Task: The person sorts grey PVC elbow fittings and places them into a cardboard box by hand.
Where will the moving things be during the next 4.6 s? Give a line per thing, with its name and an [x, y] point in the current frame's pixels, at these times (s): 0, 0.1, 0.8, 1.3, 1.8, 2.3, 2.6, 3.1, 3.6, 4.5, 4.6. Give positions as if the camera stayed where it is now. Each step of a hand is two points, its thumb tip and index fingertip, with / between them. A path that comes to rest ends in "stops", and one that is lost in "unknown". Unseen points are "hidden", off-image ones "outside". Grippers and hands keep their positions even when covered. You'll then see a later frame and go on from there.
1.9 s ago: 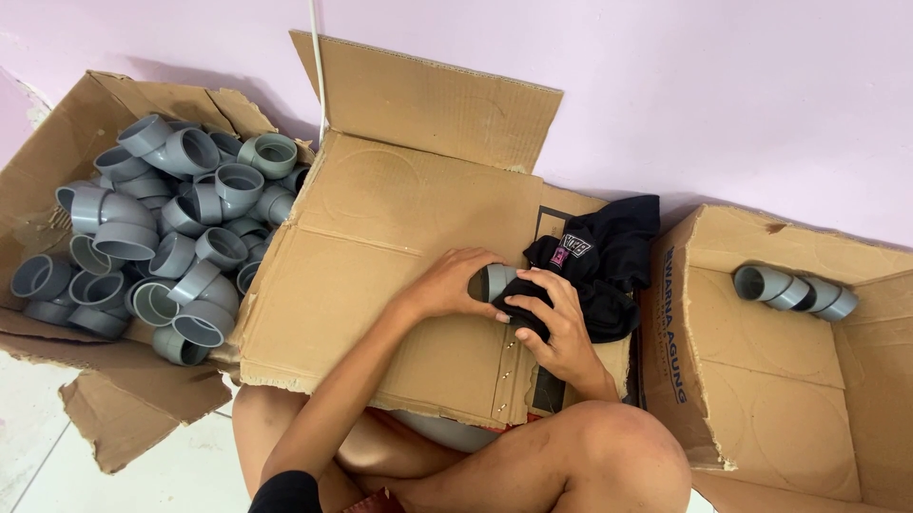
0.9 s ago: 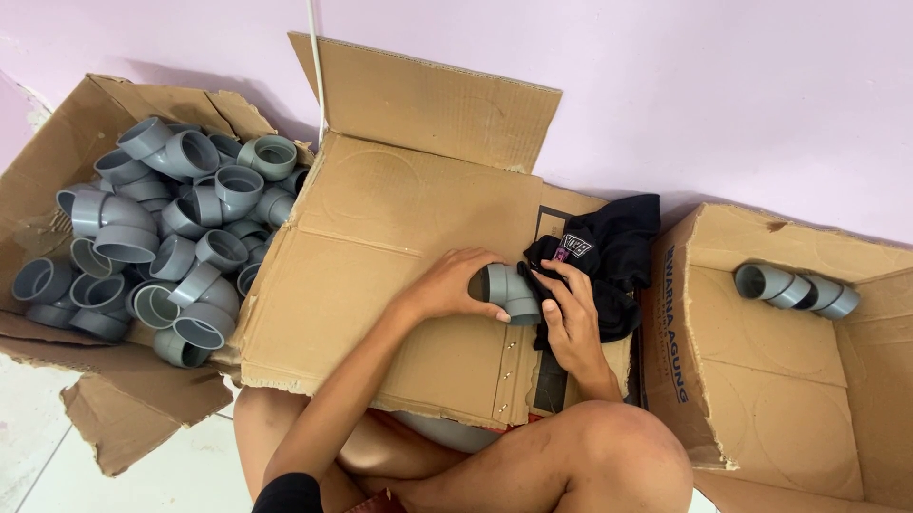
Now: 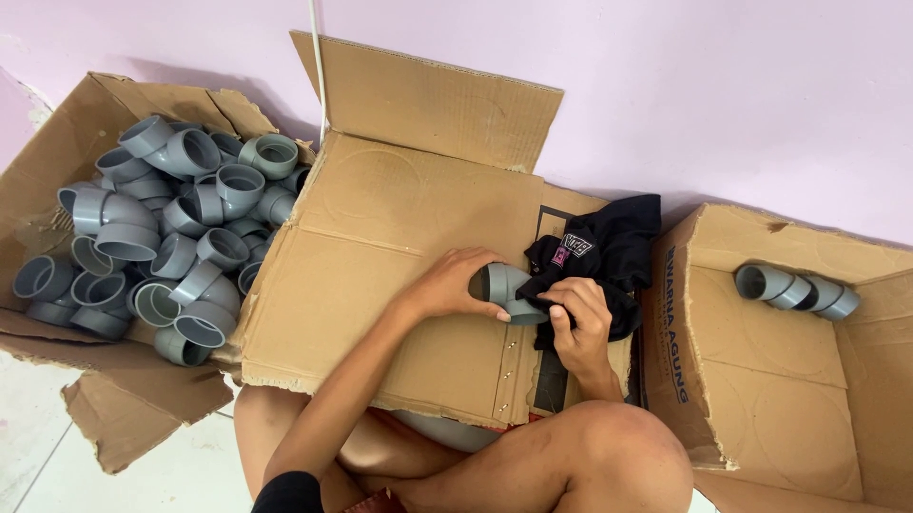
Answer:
right hand: [554, 306]/[538, 298] [543, 320]/[530, 301] [528, 334]/[519, 310] [544, 316]/[529, 301] [538, 307]/[521, 281] [525, 334]/[510, 288] [544, 303]/[521, 274] [539, 333]/[526, 303] [553, 300]/[539, 294] [540, 317]/[532, 296] [527, 334]/[518, 303]

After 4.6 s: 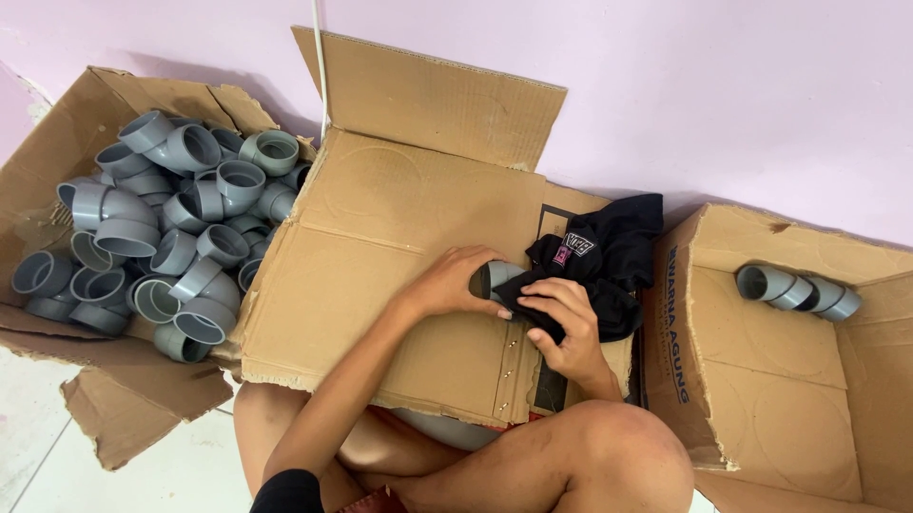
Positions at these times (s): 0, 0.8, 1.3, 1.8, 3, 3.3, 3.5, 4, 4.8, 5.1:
right hand: [528, 332]/[520, 301] [540, 305]/[533, 279] [528, 317]/[517, 281] [546, 303]/[534, 286] [548, 299]/[533, 277] [546, 313]/[531, 291] [529, 317]/[516, 284] [554, 303]/[537, 287] [544, 304]/[532, 276] [539, 323]/[528, 292]

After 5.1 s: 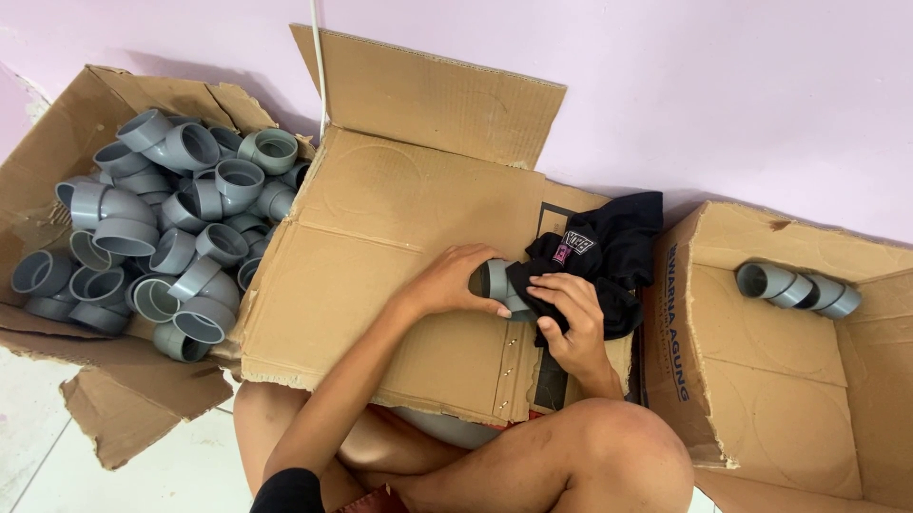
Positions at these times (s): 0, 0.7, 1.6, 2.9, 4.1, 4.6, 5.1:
right hand: [539, 321]/[527, 290] [552, 295]/[539, 286] [529, 317]/[518, 285] [545, 296]/[533, 271] [533, 316]/[519, 286] [550, 296]/[533, 275] [541, 303]/[526, 276]

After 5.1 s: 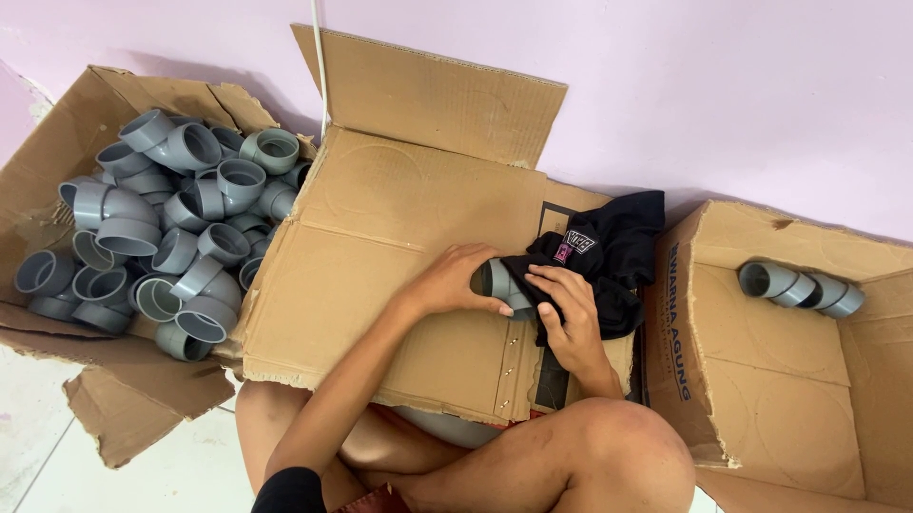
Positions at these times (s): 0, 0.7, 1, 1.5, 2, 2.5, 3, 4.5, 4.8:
right hand: [541, 303]/[526, 276] [532, 309]/[520, 278] [551, 295]/[536, 278] [538, 303]/[521, 277] [530, 313]/[516, 283] [540, 304]/[526, 275] [537, 303]/[520, 274] [538, 308]/[523, 274] [517, 339]/[505, 294]

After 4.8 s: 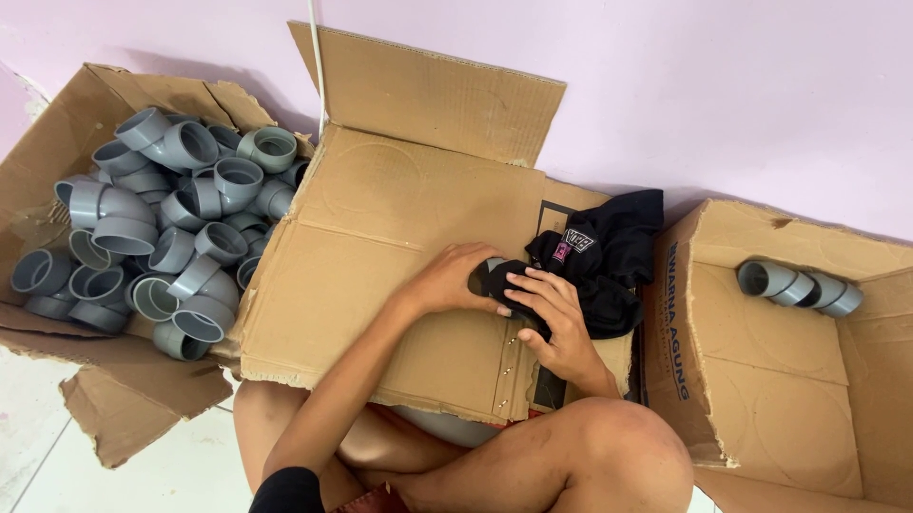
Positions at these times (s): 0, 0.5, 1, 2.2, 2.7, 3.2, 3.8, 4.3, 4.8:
grey PVC elbow fitting: [489, 278] [504, 287] [503, 287] [504, 288] [492, 281] [505, 287] [495, 285] [505, 287] [492, 278]
right hand: [517, 337]/[505, 293] [540, 299]/[525, 267] [533, 312]/[525, 269] [540, 298]/[528, 268] [528, 329]/[514, 282] [543, 296]/[530, 269] [535, 317]/[521, 280] [543, 295]/[528, 267] [523, 332]/[512, 284]

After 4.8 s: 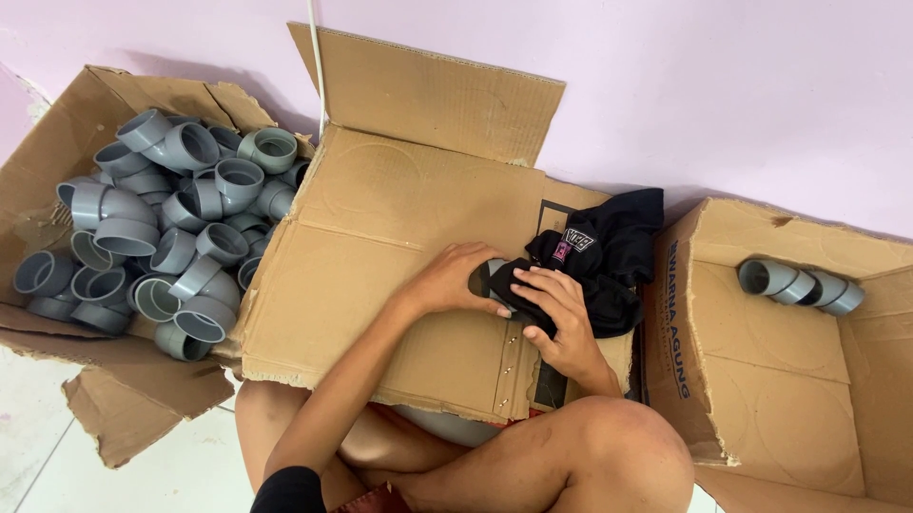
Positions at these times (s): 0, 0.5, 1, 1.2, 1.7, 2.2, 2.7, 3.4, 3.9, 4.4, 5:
right hand: [522, 333]/[511, 285] [543, 297]/[527, 268] [531, 315]/[515, 282] [542, 297]/[525, 269] [522, 328]/[509, 287] [544, 297]/[528, 269] [526, 324]/[511, 286] [529, 314]/[517, 279] [542, 298]/[528, 269] [530, 319]/[516, 282] [535, 309]/[521, 275]

